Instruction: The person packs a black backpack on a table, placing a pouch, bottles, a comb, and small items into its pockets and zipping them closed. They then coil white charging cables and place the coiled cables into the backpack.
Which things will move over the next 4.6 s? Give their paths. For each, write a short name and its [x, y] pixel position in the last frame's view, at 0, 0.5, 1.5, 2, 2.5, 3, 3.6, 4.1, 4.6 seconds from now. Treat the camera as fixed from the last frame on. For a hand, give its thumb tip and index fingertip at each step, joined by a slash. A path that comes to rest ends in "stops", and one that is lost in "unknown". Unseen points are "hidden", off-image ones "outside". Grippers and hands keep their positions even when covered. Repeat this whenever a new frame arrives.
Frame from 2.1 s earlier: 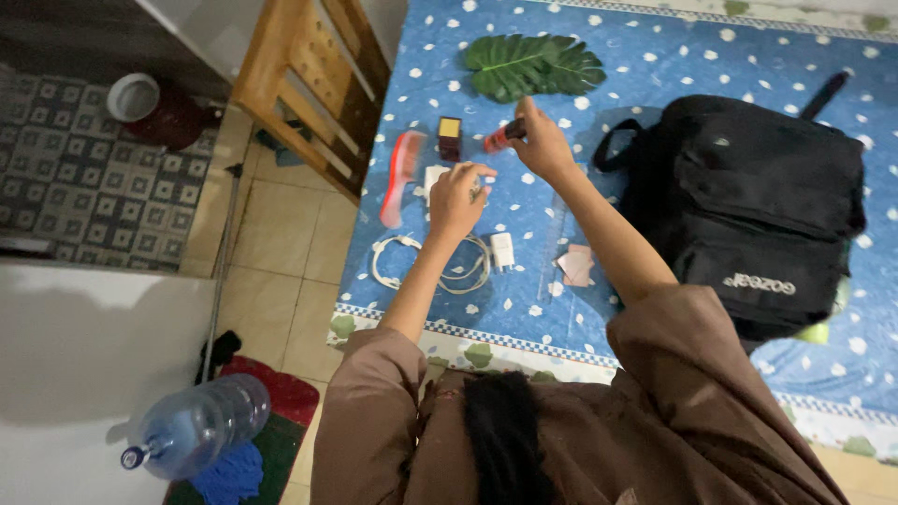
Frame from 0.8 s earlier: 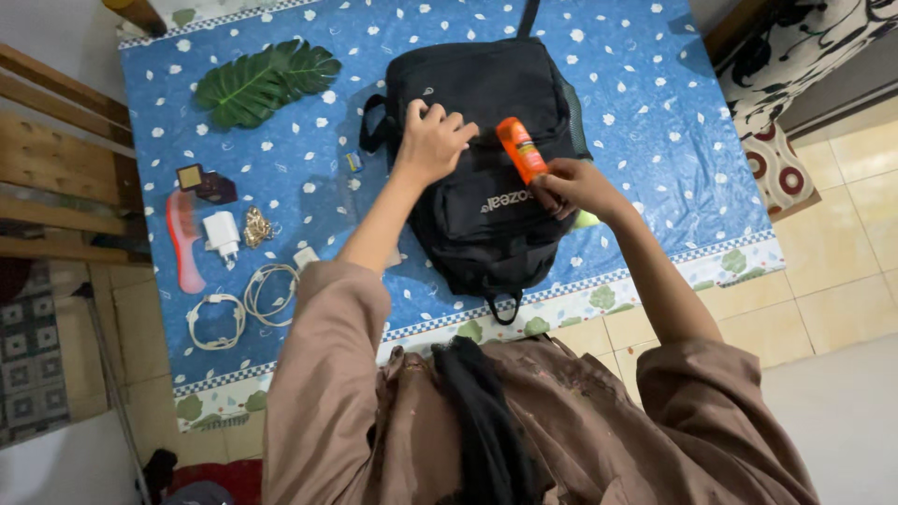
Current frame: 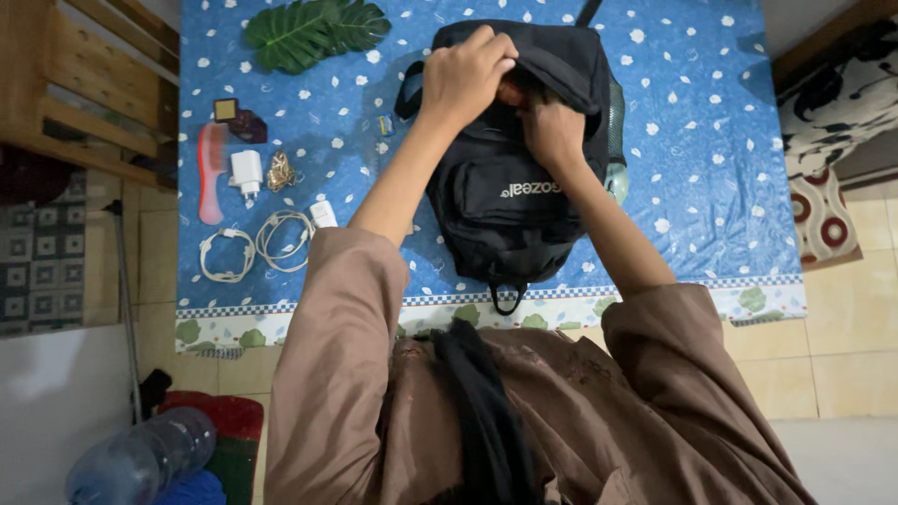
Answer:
orange bottle with dark cap: [514, 94] hidden hidden hidden hidden hidden hidden [557, 74] hidden
dark brown perfume bottle: [233, 118] [233, 118] [233, 118] [233, 118] [232, 75] [359, 106] [545, 156] [537, 84] hidden
black backpack: [514, 151] [515, 146] [511, 105] [511, 105] [511, 105] [511, 105] [535, 134] [522, 121] [510, 105]
left hand: [515, 57]/[506, 56] [487, 95]/[490, 90] [295, 184]/[287, 172] [245, 126]/[224, 107] [254, 116]/[207, 88] [357, 121]/[344, 81] [512, 120]/[515, 98] [517, 34]/[503, 28] [492, 61]/[480, 50]
right hand: [522, 111]/[530, 86] [552, 84]/[559, 58] [405, 122]/[408, 116] [261, 92]/[237, 41] [247, 70]/[260, 48] [415, 129]/[412, 114] [565, 172]/[554, 179] [530, 100]/[532, 102] [494, 71]/[502, 76]

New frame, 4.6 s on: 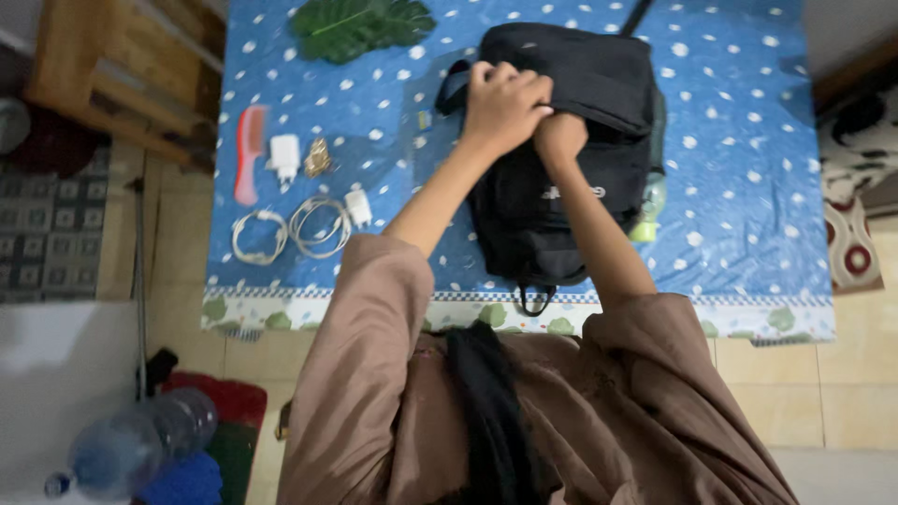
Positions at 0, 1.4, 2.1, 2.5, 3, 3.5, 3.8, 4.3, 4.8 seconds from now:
gold hair clip: [319, 157] [319, 157] [307, 165] [311, 179] [430, 186] [646, 161] [649, 151] [660, 72] [596, 87]
black backpack: [561, 151] [556, 150] [556, 150] [556, 150] [556, 150] [588, 161] [597, 155] stops
left hand: [551, 109]/[541, 98] [265, 220]/[253, 209] [295, 202]/[280, 184] [314, 197]/[284, 167] [448, 197]/[433, 161] [588, 162]/[595, 152] [613, 103]/[630, 101] [609, 60]/[644, 55] [600, 59]/[632, 54]
right hand: [542, 107]/[550, 112] [341, 192]/[341, 187] [317, 182]/[318, 167] [312, 176]/[323, 177] [439, 185]/[454, 169] [670, 162]/[668, 163] [676, 155]/[655, 154] [686, 84]/[693, 73] [626, 75]/[617, 74]

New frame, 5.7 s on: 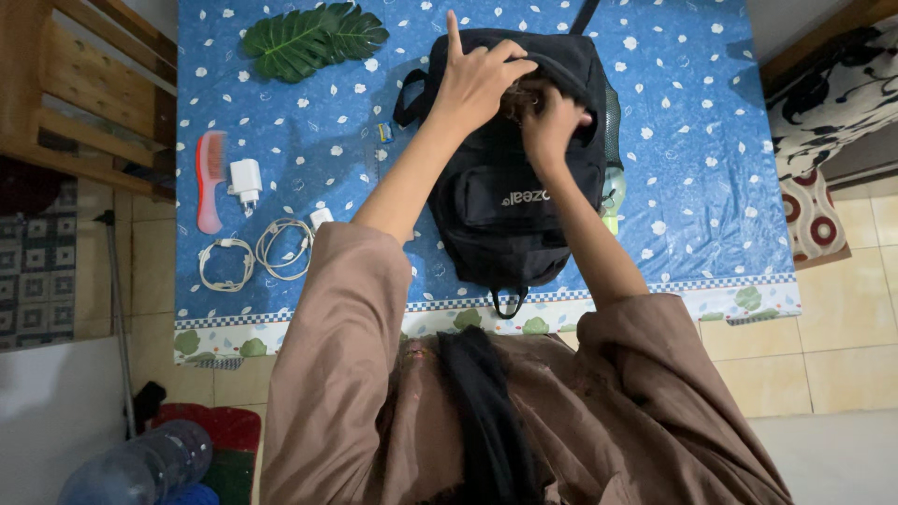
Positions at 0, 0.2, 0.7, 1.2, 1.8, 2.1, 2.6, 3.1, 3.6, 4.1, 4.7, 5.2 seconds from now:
pale translucent comb: [210, 182] [210, 182] [210, 182] [210, 182] [210, 182] [247, 176] [247, 185] [291, 163] [359, 161] [488, 184] [577, 228] [558, 168]
left hand: [501, 70]/[531, 64] [501, 81]/[533, 76] [495, 128]/[529, 104] [379, 230]/[385, 214] [199, 261]/[173, 252] [226, 239]/[196, 233] [220, 245]/[194, 239] [206, 254]/[214, 240] [252, 231]/[282, 235] [403, 186]/[409, 189] [592, 255]/[597, 243] [507, 184]/[515, 178]
right hand: [530, 108]/[534, 89] [547, 98]/[561, 90] [559, 118]/[567, 104] [479, 184]/[476, 180] [269, 224]/[262, 222] [252, 227]/[247, 224] [247, 230]/[241, 228] [262, 194]/[261, 161] [359, 170]/[350, 160] [551, 215]/[561, 182] [570, 214]/[575, 197] [621, 181]/[620, 173]

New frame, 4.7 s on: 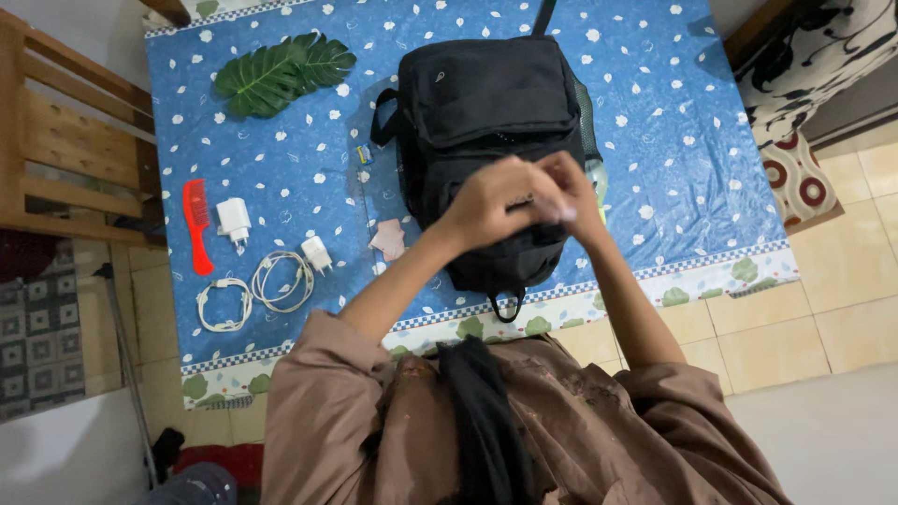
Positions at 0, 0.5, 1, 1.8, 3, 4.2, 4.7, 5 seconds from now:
pale translucent comb: [551, 206] [533, 152] [510, 129] hidden hidden hidden hidden hidden
red comb: [196, 226] [196, 226] [196, 226] [196, 226] [196, 226] [226, 226] [241, 213] [341, 190]
left hand: [548, 215]/[549, 202] [469, 170]/[475, 162] [471, 140]/[485, 75] [471, 146]/[483, 93] [254, 279]/[246, 268] [218, 280]/[198, 281] [162, 235]/[162, 231] [267, 160]/[274, 154]
right hand: [533, 188]/[535, 171] [578, 150]/[577, 144] [549, 141]/[551, 122] [515, 128]/[537, 97] [491, 141]/[488, 140] [236, 262]/[198, 254] [243, 228]/[244, 217] [350, 221]/[351, 217]

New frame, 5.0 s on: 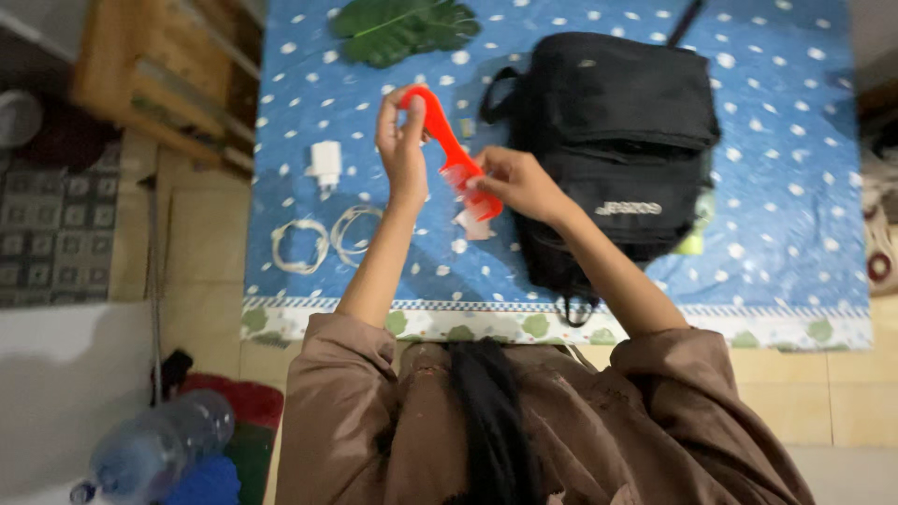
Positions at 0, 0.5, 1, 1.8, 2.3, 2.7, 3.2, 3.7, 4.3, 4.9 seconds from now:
red comb: [453, 151] [631, 191] [679, 197] [670, 144] [656, 117] [685, 125] [671, 127] hidden hidden hidden
black backpack: [613, 159] [613, 159] [613, 159] [622, 156] [628, 151] stops
left hand: [417, 99]/[421, 96] [678, 261]/[692, 256] [620, 181]/[621, 177] [638, 92]/[674, 74] [631, 94]/[667, 71] [627, 97]/[663, 84] [610, 100]/[631, 99] [611, 118]/[626, 100] [586, 125]/[572, 118] [583, 125]/[577, 111]
right hand: [471, 182]/[471, 179] [646, 190]/[649, 166] [731, 198]/[766, 180] [730, 165]/[734, 155] [699, 146]/[704, 122] [714, 140]/[719, 120] [715, 135]/[718, 121] [711, 127]/[720, 119] [719, 131]/[720, 119] [612, 113]/[609, 89]

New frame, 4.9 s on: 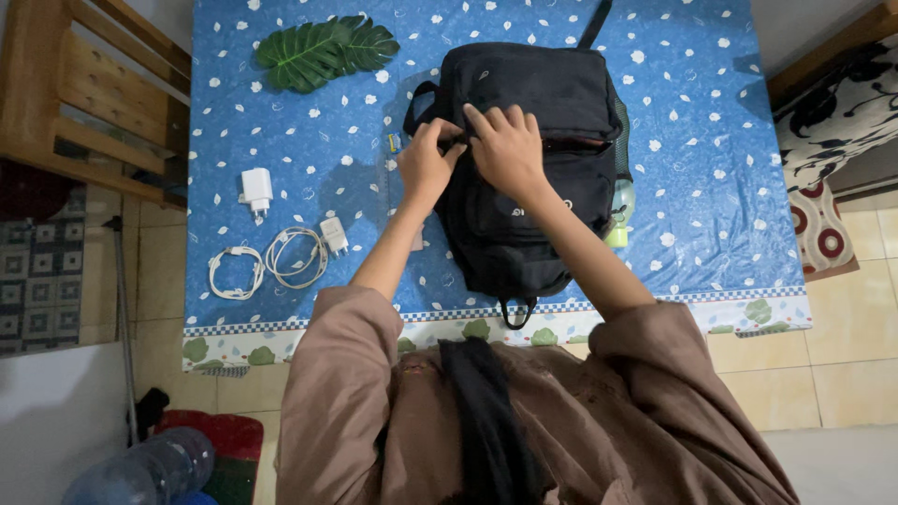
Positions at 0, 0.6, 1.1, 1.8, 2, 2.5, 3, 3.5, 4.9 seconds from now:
black backpack: [526, 168] [519, 163] [531, 159] [535, 157] [544, 153] [543, 154] [536, 158] [530, 160] [578, 156]
left hand: [463, 148]/[454, 136] [452, 153]/[436, 140] [467, 127]/[453, 132] [466, 126]/[450, 119] [525, 135]/[522, 126] [608, 150]/[610, 141] [591, 156]/[593, 156] [589, 156]/[588, 155] [484, 203]/[490, 194]
right hand: [478, 137]/[470, 115] [457, 152]/[455, 143] [471, 166]/[475, 168] [629, 154]/[630, 149] [632, 159]/[634, 152] [638, 160]/[643, 159] [650, 135]/[656, 132] [634, 108]/[636, 104] [552, 115]/[551, 102]

